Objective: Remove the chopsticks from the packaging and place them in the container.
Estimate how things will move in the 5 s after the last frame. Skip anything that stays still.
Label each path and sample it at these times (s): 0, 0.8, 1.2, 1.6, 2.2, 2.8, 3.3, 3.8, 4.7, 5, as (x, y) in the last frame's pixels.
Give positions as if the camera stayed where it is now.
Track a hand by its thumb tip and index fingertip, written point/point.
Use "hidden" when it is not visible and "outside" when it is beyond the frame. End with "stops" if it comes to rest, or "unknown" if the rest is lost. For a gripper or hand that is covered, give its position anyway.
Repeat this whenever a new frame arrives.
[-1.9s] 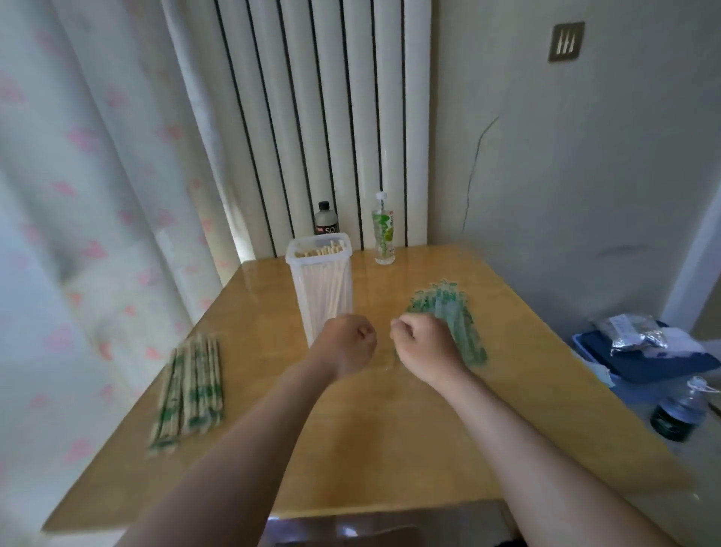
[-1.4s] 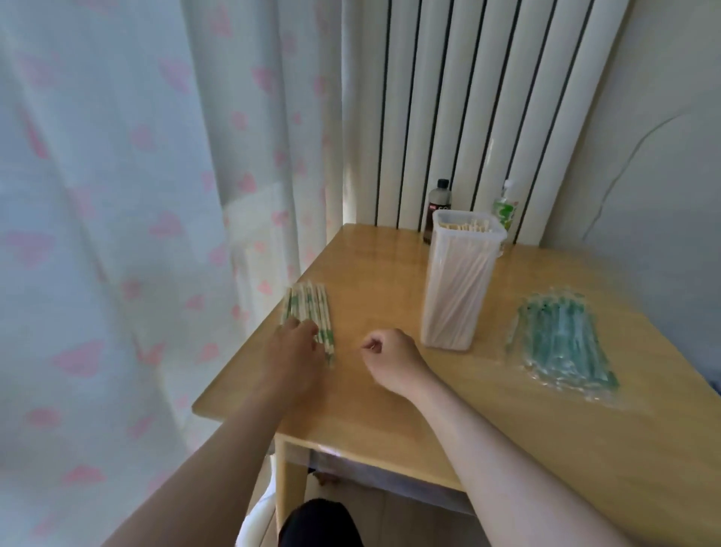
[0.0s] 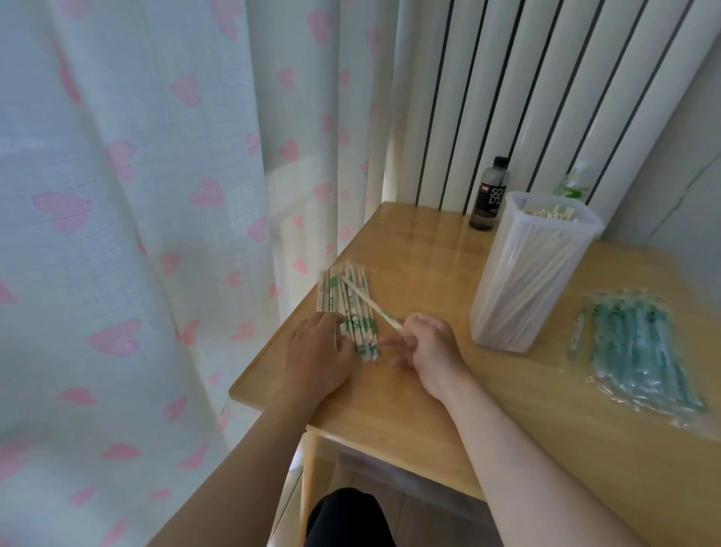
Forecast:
pair of wooden chopsticks: (374, 307) (486, 299) (517, 315) (529, 313) (539, 314) (597, 320) (632, 203) (554, 208) hidden hidden
clear green-printed chopstick wrapper: (374, 307) (486, 299) (517, 315) (526, 313) (521, 315) (433, 240) (474, 184) (486, 198) (536, 238) (596, 306)
left hand: (344, 335)/(344, 317) (493, 310)/(469, 318) (563, 317)/(539, 318) (549, 319)/(526, 331) (549, 321)/(519, 330) (472, 239)/(458, 271) (495, 192)/(509, 205) (503, 198)/(515, 216) (546, 243)/(558, 257) (619, 316)/(621, 324)
right hand: (402, 332)/(397, 332) (584, 285)/(570, 292) (577, 306)/(558, 306) (610, 303)/(600, 299) (606, 308)/(596, 307) (709, 320)/(676, 320) outside (591, 154)/(598, 145) (634, 154)/(601, 182) outside

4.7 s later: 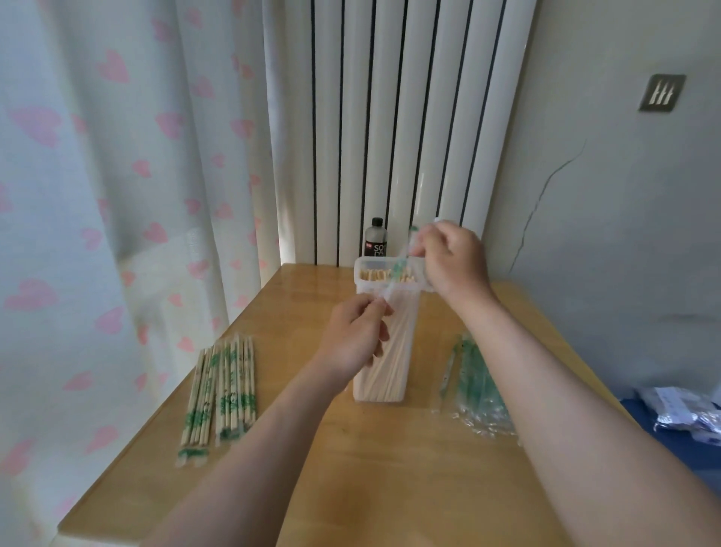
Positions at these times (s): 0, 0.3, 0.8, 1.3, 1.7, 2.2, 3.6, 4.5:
clear green-printed chopstick wrapper: (385, 295) (453, 347) (451, 361) (456, 371) hidden hidden hidden hidden
left hand: (379, 304)/(392, 315) (453, 357)/(457, 364) (462, 346)/(452, 346) (450, 354)/(451, 361) (459, 355)/(463, 368) (420, 369)/(416, 386) (224, 423)/(221, 421) (224, 424)/(220, 423)
right hand: (429, 225)/(415, 248) (553, 303)/(533, 320) (570, 394)/(566, 415) (567, 391)/(566, 410) (569, 392)/(567, 411) (460, 360)/(463, 381) (262, 420)/(268, 428) (274, 415)/(278, 416)

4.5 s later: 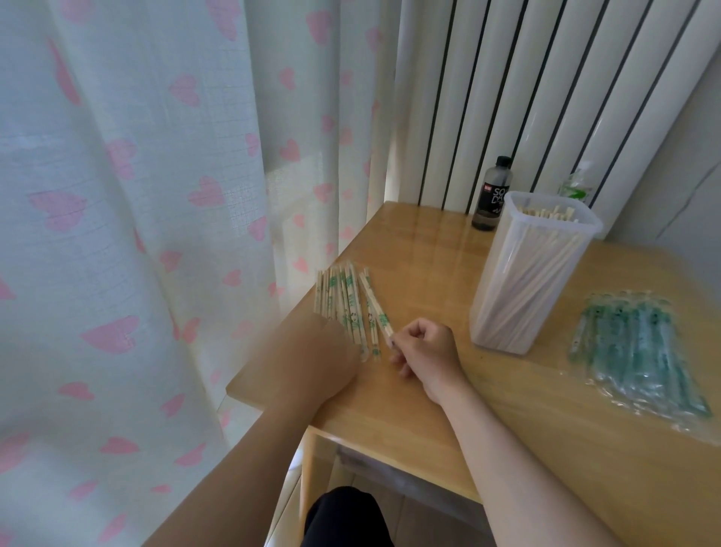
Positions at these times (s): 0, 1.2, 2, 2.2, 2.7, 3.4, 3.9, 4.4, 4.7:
pair of wooden chopsticks: (379, 311) (438, 323) (513, 316) (513, 314) (506, 304) (597, 325) (651, 249) (577, 209) (541, 229)
clear green-printed chopstick wrapper: (379, 311) (438, 323) (499, 317) (498, 314) (486, 303) (427, 267) (469, 206) (488, 201) (475, 215)
left hand: (350, 339)/(342, 338) (411, 319)/(415, 314) (484, 318)/(468, 324) (483, 317)/(465, 325) (466, 300)/(446, 307) (420, 264)/(407, 287) (476, 217)/(466, 254) (486, 205)/(491, 231) (471, 223)/(479, 238)
right hand: (396, 341)/(398, 343) (510, 340)/(505, 337) (569, 305)/(544, 305) (565, 303)/(540, 302) (601, 300)/(568, 297) (701, 327)/(657, 321) outside (634, 128)/(621, 177) (554, 184)/(562, 169)

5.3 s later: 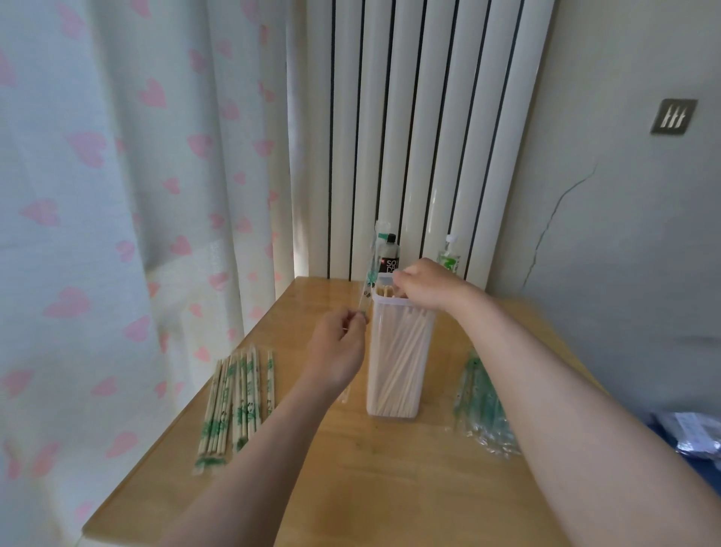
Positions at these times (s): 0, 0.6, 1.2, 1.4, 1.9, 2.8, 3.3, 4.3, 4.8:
clear green-printed chopstick wrapper: (363, 307) (476, 379) (471, 385) (471, 387) hidden hidden hidden hidden hidden
left hand: (360, 312)/(371, 323) (477, 371)/(471, 360) (473, 368)/(471, 375) (466, 371)/(471, 379) (470, 375)/(476, 383) (275, 425)/(273, 417) (243, 439)/(238, 423) (238, 441)/(230, 433) (239, 440)/(229, 432)
right hand: (393, 271)/(400, 295) (585, 396)/(580, 411) (581, 416)/(572, 424) (582, 417)/(572, 423) (582, 423)/(575, 429) (326, 407)/(320, 427) (260, 425)/(278, 430) (276, 422)/(287, 424) (296, 424)/(299, 431)

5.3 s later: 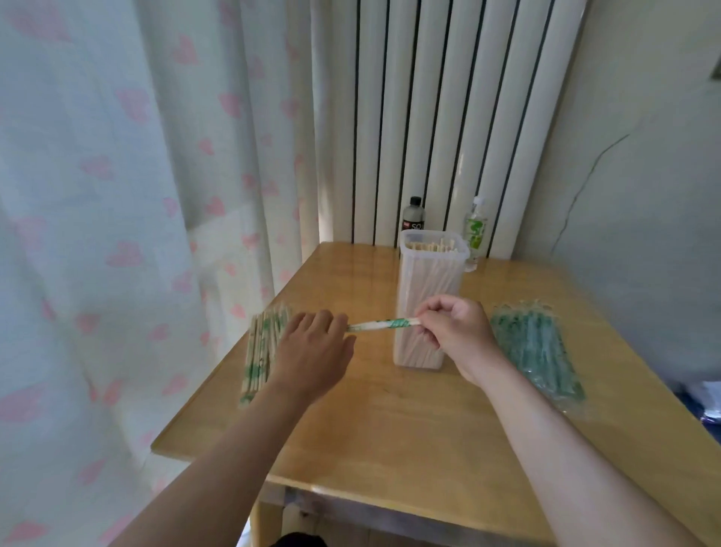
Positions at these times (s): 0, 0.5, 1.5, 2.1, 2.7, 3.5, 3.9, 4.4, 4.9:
pair of wooden chopsticks: (363, 327) (403, 326) (447, 320) (464, 321) (508, 316) (478, 205) (440, 242) hidden hidden
clear green-printed chopstick wrapper: (363, 327) (403, 326) (423, 325) (425, 329) (361, 311) (383, 256) (378, 255) (375, 262) (422, 262)
left hand: (350, 337)/(338, 328) (381, 340)/(376, 344) (408, 328)/(394, 341) (428, 340)/(403, 320) (383, 319)/(379, 322) (386, 253)/(391, 272) (381, 253)/(388, 277) (378, 260)/(383, 277) (425, 267)/(432, 281)
right hand: (422, 319)/(415, 322) (465, 311)/(468, 310) (474, 293)/(438, 308) (474, 300)/(442, 314) (561, 297)/(532, 309) (509, 157)/(491, 189) (440, 204)/(451, 223) (431, 198)/(443, 218) (467, 204)/(463, 225)

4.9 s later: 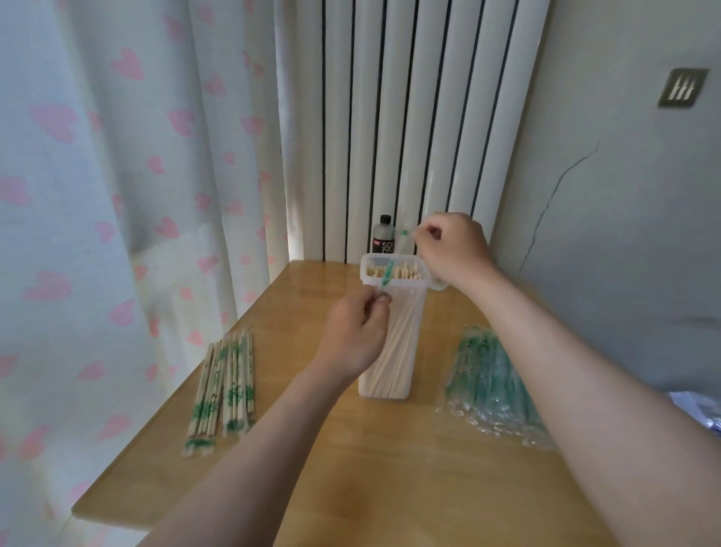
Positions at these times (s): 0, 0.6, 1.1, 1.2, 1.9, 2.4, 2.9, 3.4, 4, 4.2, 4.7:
clear green-printed chopstick wrapper: (382, 289) (470, 363) (467, 365) (468, 366) hidden hidden hidden hidden hidden hidden hidden
wrapped pair of chopsticks: hidden hidden hidden hidden (252, 365) (252, 365) (252, 365) (252, 367) (260, 364) (266, 353) (292, 384)
left hand: (382, 296)/(390, 310) (475, 348)/(470, 336) (477, 351)/(477, 356) (477, 350)/(478, 358) (453, 357)/(457, 361) (271, 397)/(265, 384) (238, 403)/(237, 405) (237, 407)/(237, 405) (240, 403)/(245, 398) (241, 401)/(249, 391) (269, 410)/(267, 378)
right hand: (425, 230)/(422, 251) (591, 392)/(593, 410) (574, 395)/(574, 412) (573, 395)/(572, 411) (512, 371)/(520, 392) (319, 399)/(319, 421) (247, 399)/(258, 403) (241, 399)/(258, 416) (264, 382)/(270, 407) (275, 380)/(272, 407) (322, 392)/(322, 395)

